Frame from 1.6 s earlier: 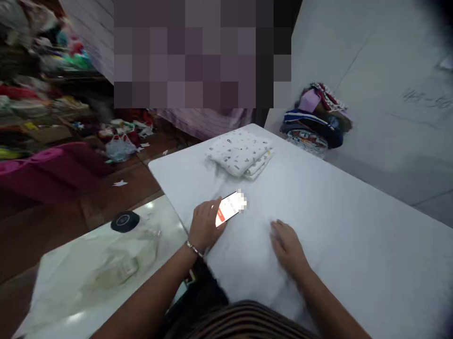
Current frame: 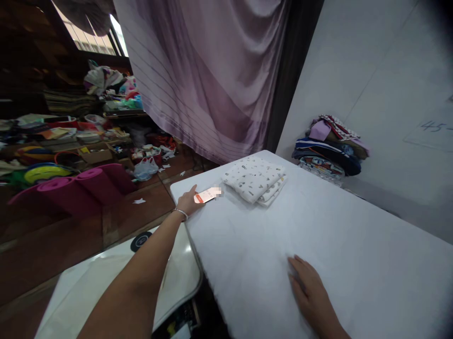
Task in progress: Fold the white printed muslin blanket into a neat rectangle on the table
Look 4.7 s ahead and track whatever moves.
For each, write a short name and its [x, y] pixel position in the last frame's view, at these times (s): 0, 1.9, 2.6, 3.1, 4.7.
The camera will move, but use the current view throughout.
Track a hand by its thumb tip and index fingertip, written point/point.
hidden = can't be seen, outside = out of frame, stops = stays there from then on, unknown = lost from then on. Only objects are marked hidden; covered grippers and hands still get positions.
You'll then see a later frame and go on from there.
smartphone: [207, 195] [277, 230] stops
white printed muslin blanket: [254, 178] [364, 303] [375, 296] outside [327, 293]
left hand: [203, 203]/[199, 186] outside [345, 309]/[341, 302] [334, 293]/[328, 278] [313, 243]/[306, 240]
right hand: [293, 279]/[289, 259] outside/[418, 321] [338, 332]/[333, 291] outside outside

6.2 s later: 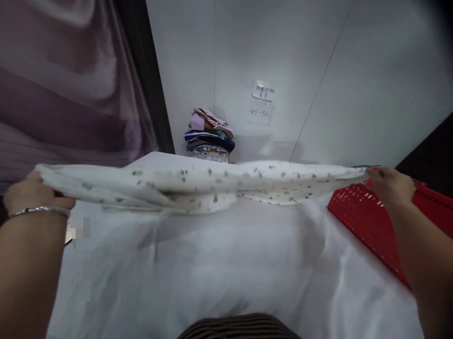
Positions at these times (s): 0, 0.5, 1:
white printed muslin blanket: [212, 184] [214, 221] hidden

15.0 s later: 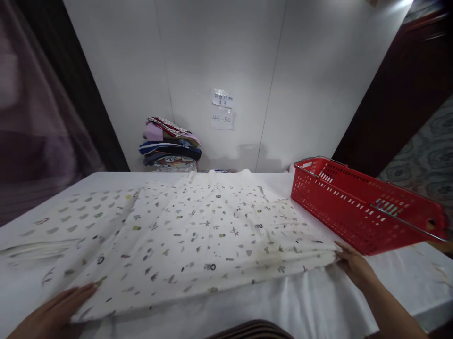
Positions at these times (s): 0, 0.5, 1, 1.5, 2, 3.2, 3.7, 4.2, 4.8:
white printed muslin blanket: [198, 240] [186, 244] [174, 244] [178, 242] [180, 240] [169, 246] [173, 238] [185, 233] [198, 232]
right hand: [335, 254]/[334, 244] [278, 243]/[268, 233] [242, 265]/[231, 262] [261, 215]/[263, 214] [261, 206]/[260, 208] [233, 196]/[235, 198] [248, 168]/[247, 171] [253, 217]/[249, 216] [262, 229]/[252, 223]

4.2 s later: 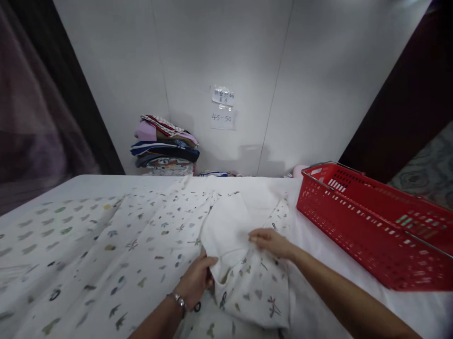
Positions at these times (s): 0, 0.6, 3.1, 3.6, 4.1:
white printed muslin blanket: [166, 259] [180, 262] [222, 293] [217, 270] [225, 264]
right hand: [253, 237]/[248, 234] [263, 253]/[250, 244] unknown

